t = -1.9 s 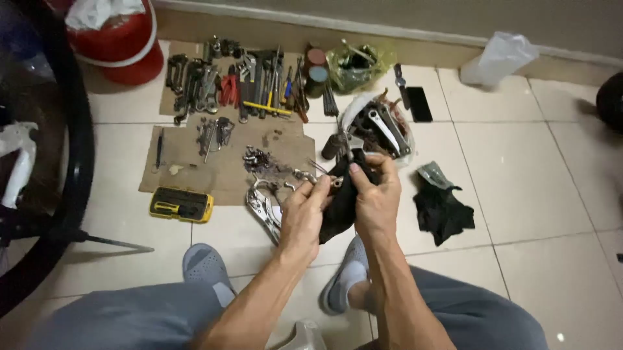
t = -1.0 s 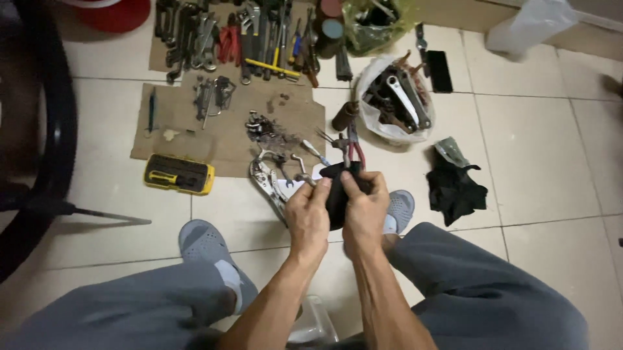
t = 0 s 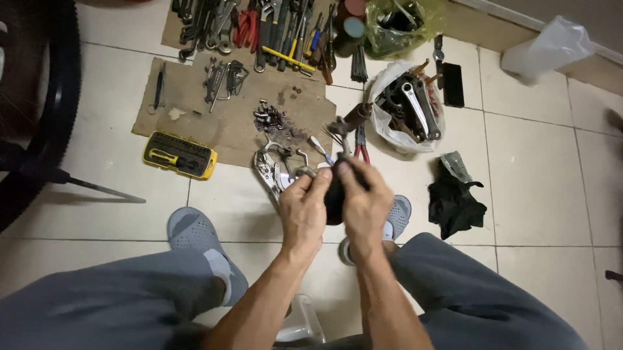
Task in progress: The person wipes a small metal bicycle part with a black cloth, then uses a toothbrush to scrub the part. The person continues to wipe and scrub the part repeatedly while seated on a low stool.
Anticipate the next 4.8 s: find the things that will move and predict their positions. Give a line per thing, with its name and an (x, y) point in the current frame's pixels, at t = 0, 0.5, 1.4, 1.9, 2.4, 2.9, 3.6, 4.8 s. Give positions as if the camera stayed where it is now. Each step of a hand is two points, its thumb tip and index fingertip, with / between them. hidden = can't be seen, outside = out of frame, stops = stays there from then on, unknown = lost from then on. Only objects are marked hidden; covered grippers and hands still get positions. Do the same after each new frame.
curved silver bicycle brake arm: (345, 149) (340, 161) (359, 174) (357, 172) (347, 171) (343, 194) (323, 175) (337, 184)
black cloth: (338, 192) (361, 179) (367, 208) (354, 208) (364, 201) (362, 207) (377, 198) (351, 195)
left hand: (327, 174)/(332, 180) (324, 167)/(330, 170) (343, 182)/(349, 186) (339, 183)/(343, 190) (329, 175)/(336, 181) (340, 185)/(341, 199) (331, 180)/(329, 170) (340, 200)/(346, 207)
right hand: (340, 165)/(347, 156) (392, 150)/(402, 150) (375, 194)/(385, 185) (353, 193)/(361, 178) (386, 175)/(390, 176) (361, 184)/(373, 176) (394, 181)/(410, 167) (354, 196)/(341, 178)

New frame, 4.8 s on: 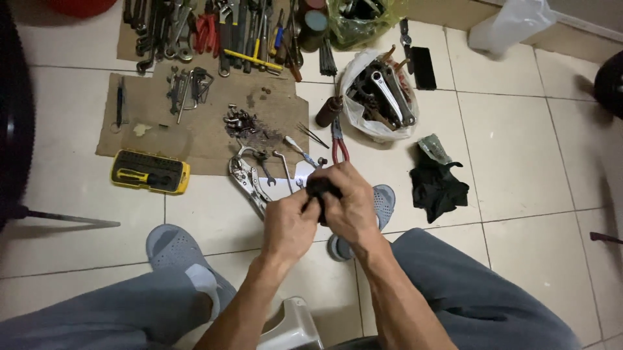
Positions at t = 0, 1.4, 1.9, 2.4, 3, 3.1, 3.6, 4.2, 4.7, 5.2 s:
curved silver bicycle brake arm: (308, 183) (302, 181) (305, 180) (300, 185) (278, 183) (274, 182) (305, 210) (292, 205) (327, 226) (310, 218)
black cloth: (322, 192) (314, 197) (328, 197) (318, 195) (353, 194) (352, 196) (351, 225) (357, 231) (353, 212) (328, 224)
left hand: (312, 199)/(320, 205) (308, 201)/(308, 211) (311, 199)/(317, 200) (303, 199)/(310, 196) (282, 183)/(290, 179) (277, 181)/(286, 177) (310, 206)/(321, 207) (295, 200)/(303, 204) (331, 223)/(338, 225) (316, 209)/(325, 211)
right hand: (326, 193)/(309, 177) (316, 196)/(302, 180) (329, 186)/(321, 167) (306, 188)/(309, 171) (381, 155)/(383, 163) (386, 154)/(377, 162) (368, 173)/(351, 183) (380, 184)/(367, 194) (389, 185)/(354, 185) (353, 222)/(328, 214)

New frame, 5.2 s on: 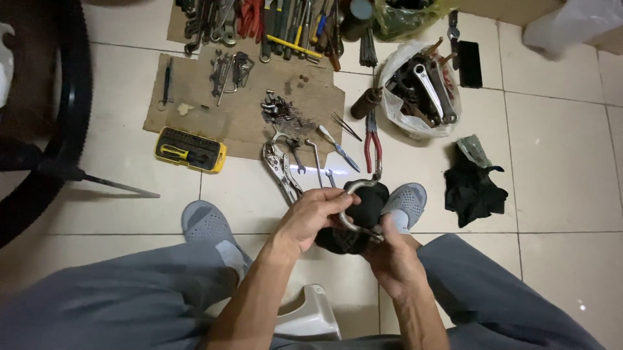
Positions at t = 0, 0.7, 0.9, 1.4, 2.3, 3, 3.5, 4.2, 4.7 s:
curved silver bicycle brake arm: (345, 207) (343, 210) (345, 209) (345, 210) (341, 204) (368, 207) (351, 209) stops
black cloth: (360, 216) (351, 229) (356, 226) (373, 226) (393, 212) (394, 209) (379, 214) (378, 203) (381, 205)
left hand: (352, 199)/(360, 201) (351, 197)/(355, 202) (351, 195)/(358, 200) (354, 198)/(363, 204) (349, 193)/(355, 204) (355, 215)/(363, 217) (353, 205)/(358, 203) (352, 200)/(358, 202) (356, 201)/(363, 200)
right hand: (387, 216)/(360, 206) (352, 244)/(353, 238) (359, 228)/(356, 226) (396, 221)/(387, 217) (408, 227)/(411, 203) (409, 196)/(413, 189) (380, 211)/(382, 205) (386, 215)/(385, 214) (389, 204)/(379, 215)

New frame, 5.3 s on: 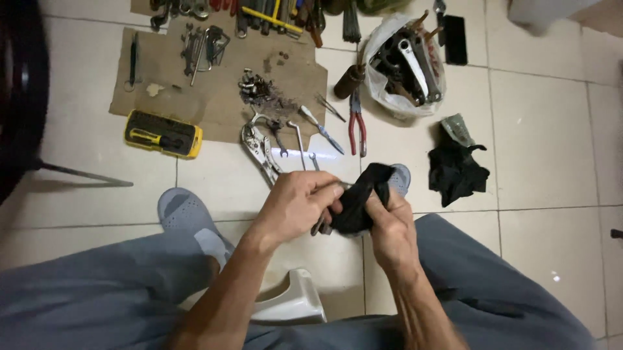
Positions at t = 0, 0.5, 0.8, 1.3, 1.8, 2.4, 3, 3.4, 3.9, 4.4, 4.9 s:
curved silver bicycle brake arm: (331, 196) (336, 182) (329, 166) (344, 204) (339, 213) (333, 224) (325, 208) (329, 193) (340, 185) (352, 176) (350, 184)
black cloth: (361, 199) (372, 167) (412, 166) (365, 199) (352, 207) (347, 237) (343, 225) (350, 201) (341, 210) (347, 208) (361, 212)
left hand: (338, 190)/(347, 194) (337, 185)/(344, 175) (327, 172)/(337, 167) (350, 200)/(359, 197) (340, 192)/(347, 192) (346, 207)/(347, 220) (342, 195)/(349, 198) (347, 189)/(342, 182) (343, 186)/(340, 191) (362, 204)/(341, 168) (369, 212)/(344, 207)
right hand: (369, 186)/(361, 209) (384, 187)/(385, 177) (442, 187)/(442, 172) (366, 188)/(364, 192) (369, 220)/(353, 190) (361, 195)/(367, 204) (369, 192)/(370, 193) (364, 193)/(374, 191) (349, 197)/(349, 194) (375, 182)/(374, 181) (374, 184)/(375, 188)

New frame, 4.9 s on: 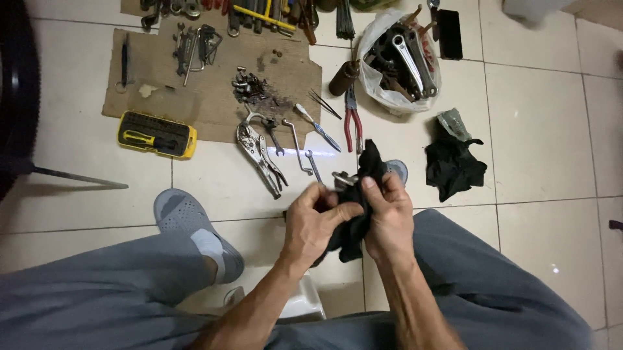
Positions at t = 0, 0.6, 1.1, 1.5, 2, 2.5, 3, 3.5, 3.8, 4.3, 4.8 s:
curved silver bicycle brake arm: (343, 180) (342, 177) (343, 178) (331, 172) (329, 166) (323, 149) (322, 150) (322, 177) (320, 168) (326, 173) (329, 164)
black cloth: (354, 208) (352, 202) (353, 201) (351, 194) (365, 190) (363, 197) (346, 200) (348, 209) (355, 197) (348, 196) (328, 191)
left hand: (362, 208)/(338, 203) (333, 182)/(346, 176) (336, 182)/(350, 172) (326, 175)/(341, 168) (307, 168)/(325, 159) (289, 159)/(310, 148) (289, 161)/(311, 148) (308, 163)/(327, 163) (318, 169)/(330, 160) (328, 176)/(337, 172) (329, 185)/(335, 175)
right hand: (367, 180)/(369, 183) (369, 179)/(367, 178) (360, 184)/(363, 174) (362, 198)/(363, 183) (403, 168)/(396, 168) (399, 172)/(388, 170) (343, 199)/(343, 186) (341, 202)/(345, 196) (355, 192)/(360, 192) (362, 181)/(356, 178) (337, 193)/(339, 180)

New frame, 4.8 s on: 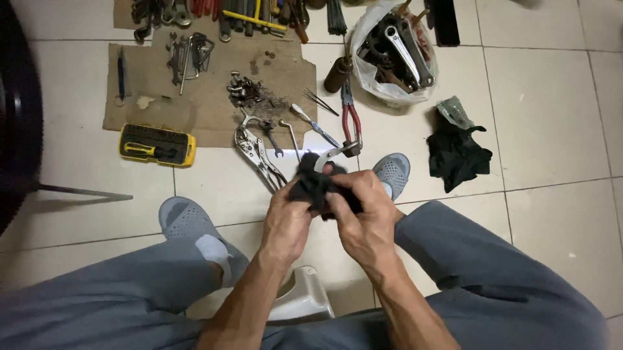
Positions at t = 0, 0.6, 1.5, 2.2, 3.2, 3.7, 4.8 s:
curved silver bicycle brake arm: (322, 162) (352, 162) (323, 184) (307, 173) (298, 164) (299, 166) (304, 165)
black cloth: (321, 191) (338, 180) (353, 178) (355, 205) (342, 206) (340, 219) (339, 215)
left hand: (323, 184)/(329, 174) (326, 183)/(338, 184) (319, 176)/(332, 176) (299, 167)/(312, 162) (290, 168)/(300, 157) (294, 167)/(306, 156) (300, 163)/(308, 152)
right hand: (331, 191)/(332, 178) (343, 182)/(348, 172) (355, 170)/(364, 153) (368, 187)/(366, 177) (358, 184)/(353, 170) (357, 175)/(337, 188) (348, 191)/(341, 184)

